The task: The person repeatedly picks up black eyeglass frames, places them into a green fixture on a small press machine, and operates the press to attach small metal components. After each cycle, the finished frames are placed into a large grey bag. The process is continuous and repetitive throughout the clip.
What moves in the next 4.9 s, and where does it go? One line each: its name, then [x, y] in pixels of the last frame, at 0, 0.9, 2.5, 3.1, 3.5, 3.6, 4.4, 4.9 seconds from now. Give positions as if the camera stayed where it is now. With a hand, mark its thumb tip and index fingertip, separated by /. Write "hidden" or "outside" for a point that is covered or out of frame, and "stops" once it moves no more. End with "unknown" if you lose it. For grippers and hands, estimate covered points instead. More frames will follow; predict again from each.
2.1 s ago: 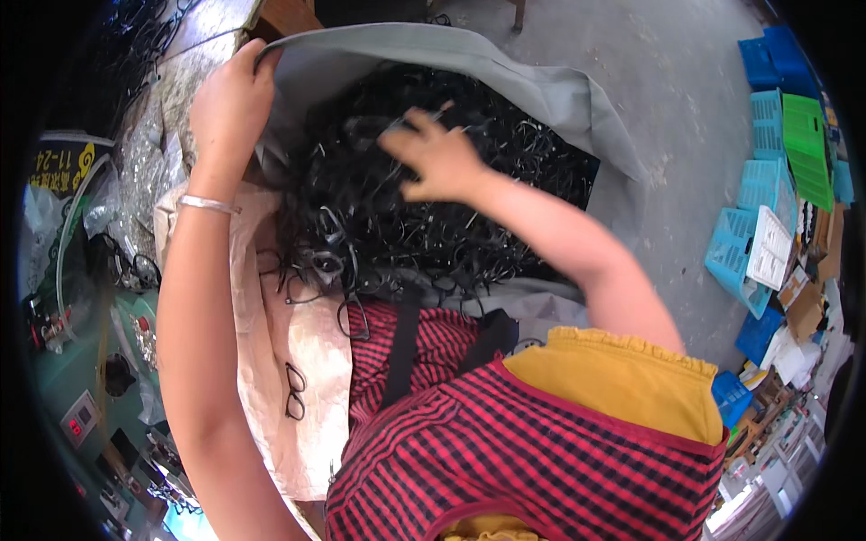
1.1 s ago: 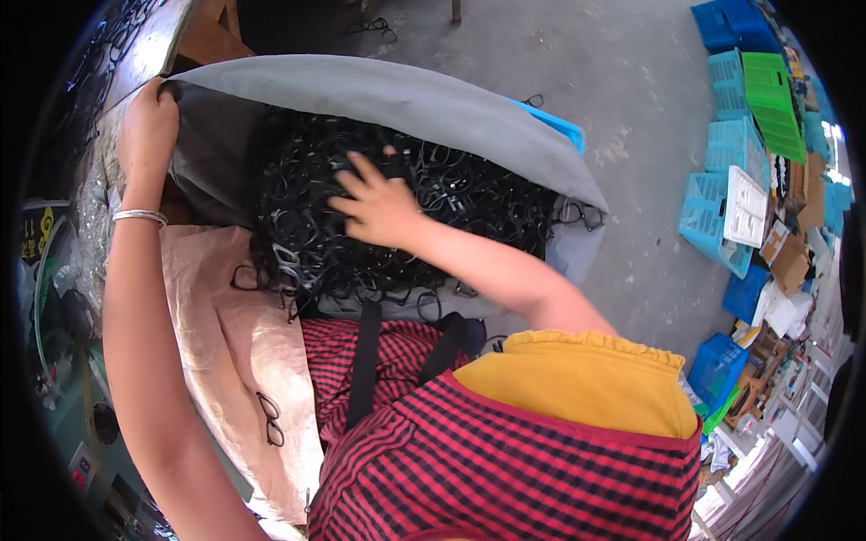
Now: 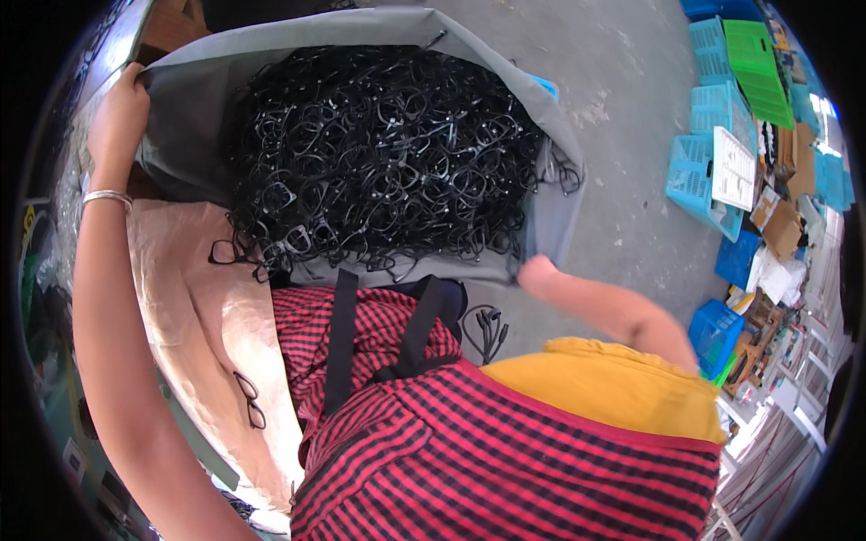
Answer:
large grey fabric bag: [372, 151] [321, 133] [329, 160] [229, 269] stops
left hand: [137, 81]/[137, 70] [176, 63]/[176, 52] [145, 88]/[110, 46] [242, 447]/[230, 442] [252, 520]/[247, 519] [248, 522]/[244, 521] [226, 505]/[222, 505] [215, 473]/[217, 479]
right hand: [534, 295]/[531, 285] [378, 158]/[367, 125] outside [259, 159]/[250, 135] [264, 191]/[267, 178] [326, 218]/[318, 194] [407, 289]/[408, 273] [215, 325]/[210, 312]

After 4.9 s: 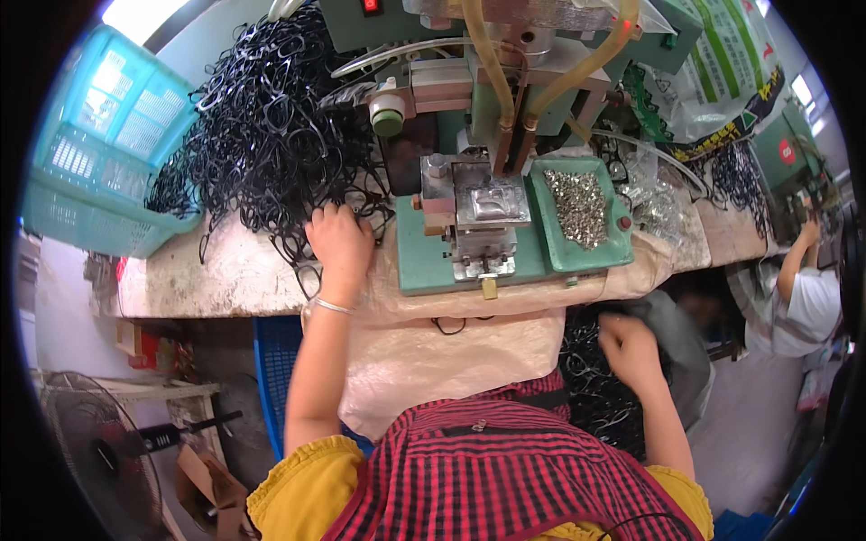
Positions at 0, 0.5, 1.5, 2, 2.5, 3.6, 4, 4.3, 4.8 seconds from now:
black eyeglass frame: hidden [331, 247] [453, 299] [477, 274] [457, 337] stops
black eyeglass frame: hidden hidden hidden hidden hidden [315, 192] [331, 190] [415, 224] [503, 264]
left hand: [359, 221]/[348, 219] [319, 228]/[323, 238] [509, 251]/[513, 242] [515, 261]/[518, 252] [422, 276]/[421, 269] [310, 204]/[320, 201] [319, 198]/[332, 184] [424, 225]/[435, 217] [500, 285]/[506, 268]
right hand: [605, 345]/[607, 339] [597, 246]/[606, 234] [581, 204]/[579, 196] [630, 196]/[627, 189] [593, 199]/[593, 190] [547, 207]/[555, 183] [504, 191]/[525, 151] [536, 199]/[539, 172] [565, 203]/[569, 197]

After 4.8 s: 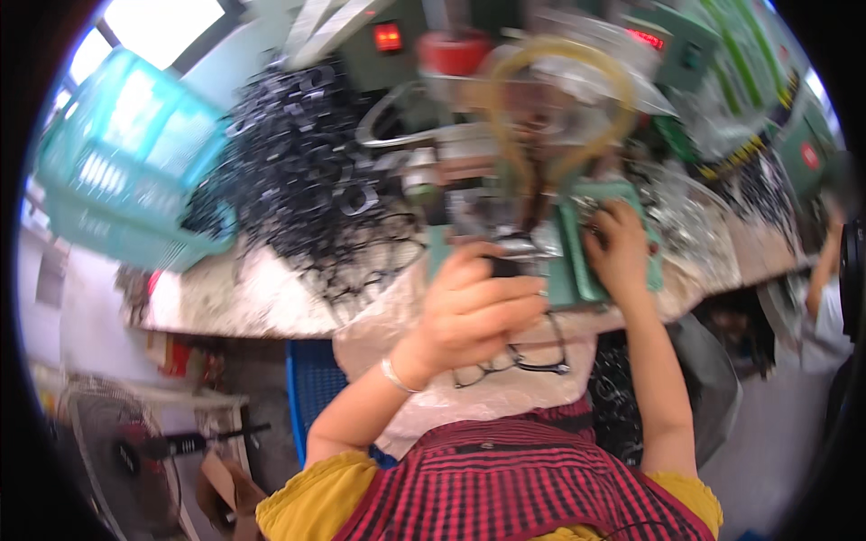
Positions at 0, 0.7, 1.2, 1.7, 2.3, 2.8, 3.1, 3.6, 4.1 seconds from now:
black eyeglass frame: [530, 304] [470, 361] stops
black eyeglass frame: hidden hidden [366, 242] [349, 213] [525, 304] stops
black eyeglass frame: hidden hidden hidden hidden hidden hidden hidden [350, 241] [350, 209]
left hand: [529, 320]/[534, 305] [284, 133]/[284, 134] [345, 217]/[363, 216] [329, 180]/[375, 186] [529, 276]/[537, 299] [281, 186]/[278, 183] [307, 148]/[298, 149] [352, 220]/[357, 216] [354, 211]/[367, 184]
right hand: [595, 231]/[599, 225] [618, 229]/[618, 220] [577, 242]/[580, 222] [533, 230]/[558, 177] [589, 242]/[593, 231] [606, 218]/[606, 208] [619, 236]/[620, 226] [570, 237]/[573, 218] [531, 228]/[546, 186]

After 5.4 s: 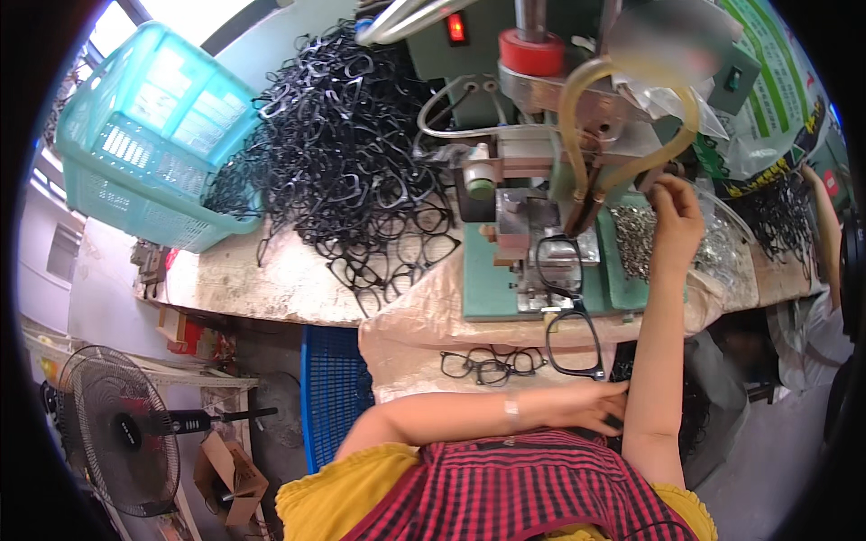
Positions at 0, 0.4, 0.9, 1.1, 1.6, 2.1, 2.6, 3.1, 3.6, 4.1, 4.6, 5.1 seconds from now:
black eyeglass frame: hidden hidden [376, 235] [399, 209] [441, 166] [571, 311] [571, 303] [571, 303] [571, 303] [571, 303] hidden hidden
black eyeglass frame: hidden hidden hidden hidden hidden hidden hidden [390, 244] [402, 246] [422, 152] [427, 136] [394, 229]
left hand: [624, 387]/[634, 412] [318, 242]/[314, 254] [363, 209]/[368, 213] [383, 200]/[398, 177] [418, 174]/[431, 152] [561, 317]/[577, 305] [296, 264]/[290, 256] [392, 231]/[386, 236] [397, 235]/[404, 228] [430, 167]/[443, 137] [449, 162]/[456, 138] [411, 249]/[429, 220]
right hand: [659, 191]/[657, 181] [624, 253]/[628, 246] [593, 227]/[595, 212] [577, 226]/[597, 192] [571, 232]/[597, 189] [653, 284]/[667, 265] [649, 241]/[648, 235] [653, 248]/[652, 239] [590, 232]/[602, 206] [572, 226]/[591, 192] [578, 223]/[603, 184] [572, 229]/[600, 188]

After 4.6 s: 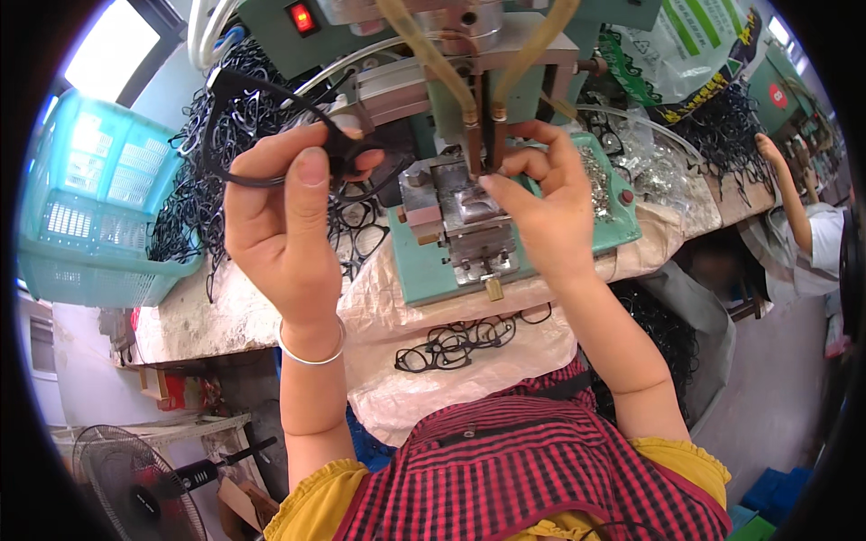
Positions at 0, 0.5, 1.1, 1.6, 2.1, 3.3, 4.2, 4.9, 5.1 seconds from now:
black eyeglass frame: [298, 135] [280, 241] [486, 270] [513, 269] [513, 269] [513, 269] hidden hidden hidden
black eyeglass frame: hidden hidden hidden hidden [243, 166] [346, 260] [495, 272] stops
black eyeglass frame: hidden hidden hidden hidden hidden hidden hidden [277, 188] [317, 210]
left hand: [301, 159]/[308, 131] [278, 261]/[288, 226] [479, 291]/[492, 276] [398, 232]/[340, 204] [245, 158]/[235, 150] [402, 233]/[402, 222] [376, 181]/[308, 125] [274, 194]/[277, 183] [299, 197]/[307, 184]
right hand: [490, 181]/[511, 134] [484, 189]/[509, 139] [590, 186]/[599, 155] [581, 193]/[588, 190] [583, 186]/[584, 179] [508, 205]/[512, 158] [582, 176]/[578, 167] [595, 210]/[595, 198] [519, 186]/[525, 155]

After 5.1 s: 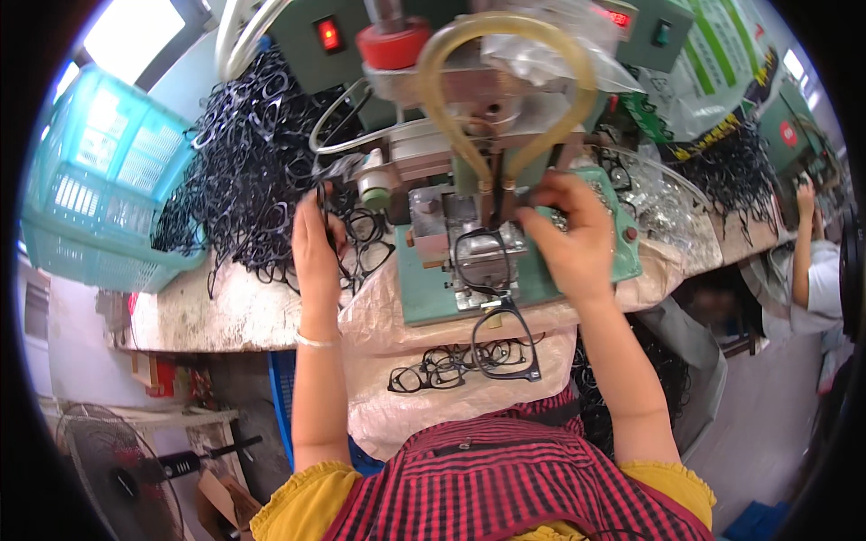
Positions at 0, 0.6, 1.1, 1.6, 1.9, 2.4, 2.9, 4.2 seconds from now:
black eyeglass frame: [329, 223] [383, 288] [496, 306] [488, 310] [488, 310] [488, 310] [488, 310] hidden
black eyeglass frame: hidden hidden hidden hidden hidden [240, 146] [274, 199] [469, 312]
left hand: [312, 207]/[320, 195] [338, 237]/[378, 241] [502, 278]/[520, 304] [348, 180]/[288, 136] [260, 199]/[263, 201] [240, 148]/[240, 147] [259, 162]/[271, 166] [446, 345]/[428, 347]
right hand: [528, 220]/[536, 190] [514, 233]/[516, 195] [586, 222]/[591, 216] [588, 217]/[586, 210] [578, 207]/[578, 196] [558, 222]/[559, 207] [496, 217]/[516, 170] [587, 234]/[589, 228]

